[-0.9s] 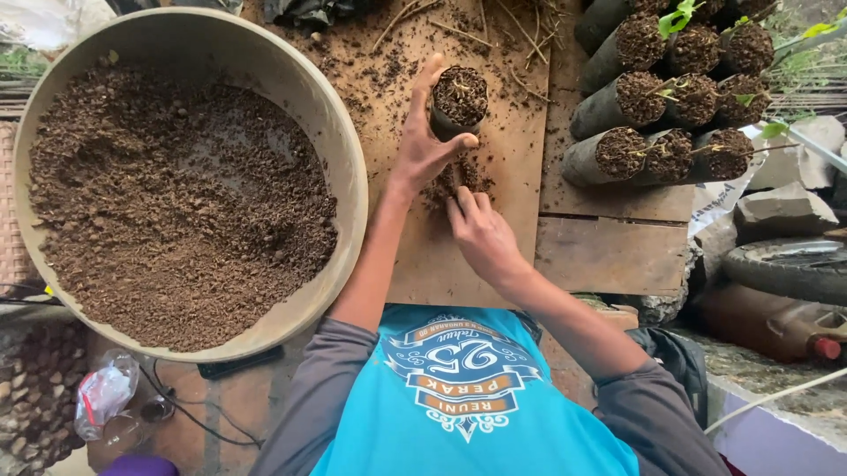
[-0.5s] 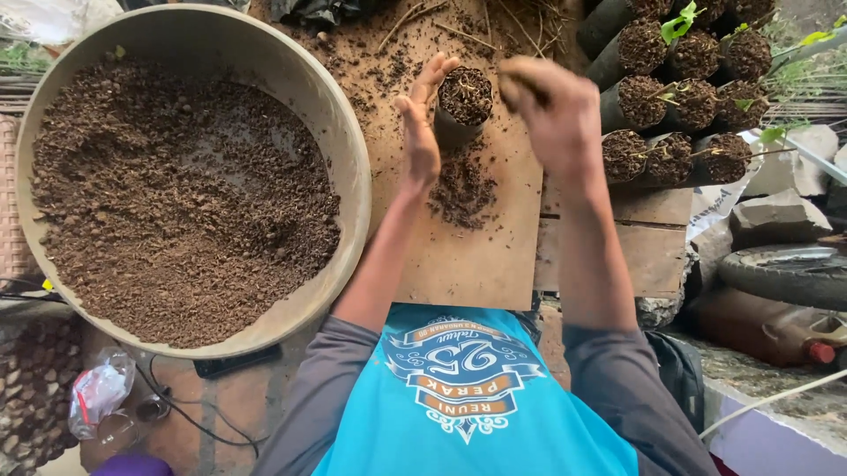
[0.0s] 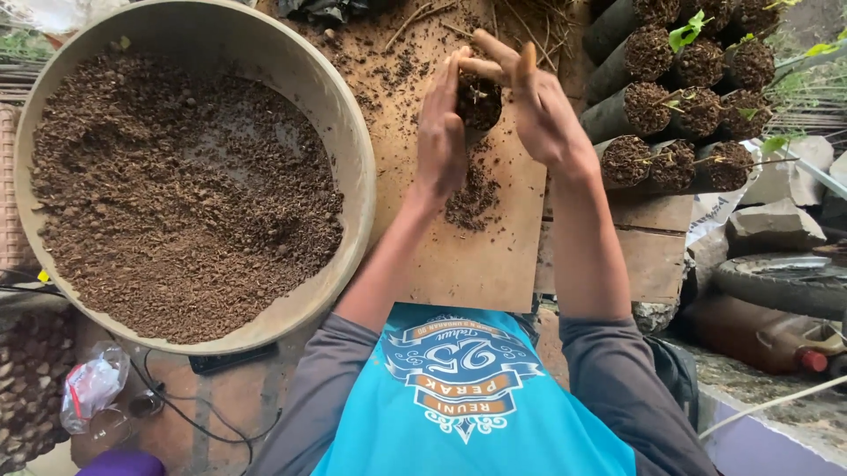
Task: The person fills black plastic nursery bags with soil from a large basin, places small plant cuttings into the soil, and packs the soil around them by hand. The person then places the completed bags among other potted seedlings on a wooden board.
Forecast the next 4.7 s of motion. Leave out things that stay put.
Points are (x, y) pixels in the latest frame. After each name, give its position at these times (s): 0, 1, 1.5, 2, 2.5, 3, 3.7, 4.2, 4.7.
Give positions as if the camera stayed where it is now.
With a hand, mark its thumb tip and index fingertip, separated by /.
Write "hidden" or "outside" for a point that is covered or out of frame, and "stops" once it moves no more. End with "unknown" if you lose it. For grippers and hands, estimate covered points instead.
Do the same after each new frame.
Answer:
left hand: (455, 116)/(458, 57) (449, 86)/(468, 58) (440, 110)/(447, 59) (451, 85)/(473, 66) (468, 76)/(480, 65) (463, 87)/(468, 66) (380, 99)/(420, 69) (401, 113)/(434, 85) (429, 108)/(442, 67)
right hand: (528, 54)/(461, 46) (537, 79)/(527, 33) (517, 43)/(482, 25) (482, 52)/(466, 35) (468, 65)/(474, 26) (467, 57)/(465, 31) (429, 176)/(407, 148) (486, 217)/(454, 190) (506, 145)/(486, 146)

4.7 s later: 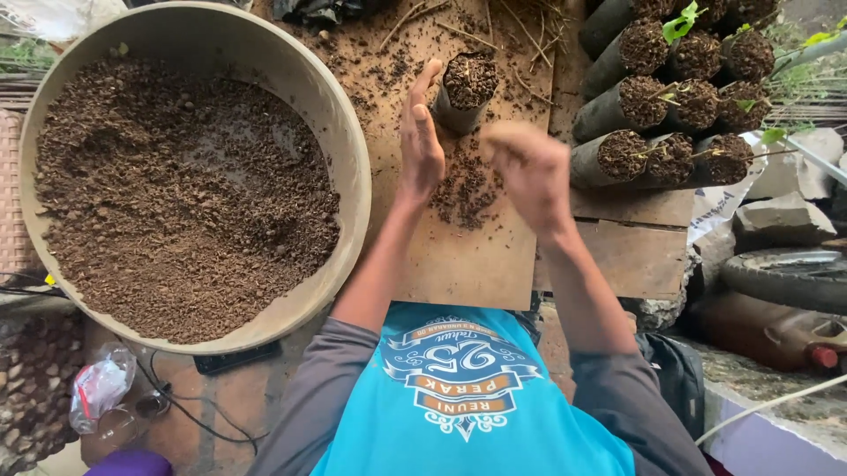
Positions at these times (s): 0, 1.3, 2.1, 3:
left hand: (422, 107)/(436, 66) (461, 84)/(454, 47) (449, 106)/(464, 52) (459, 159)/(456, 168)
right hand: (499, 143)/(478, 143) (506, 78)/(510, 36) (481, 51)/(490, 15) (513, 159)/(521, 162)

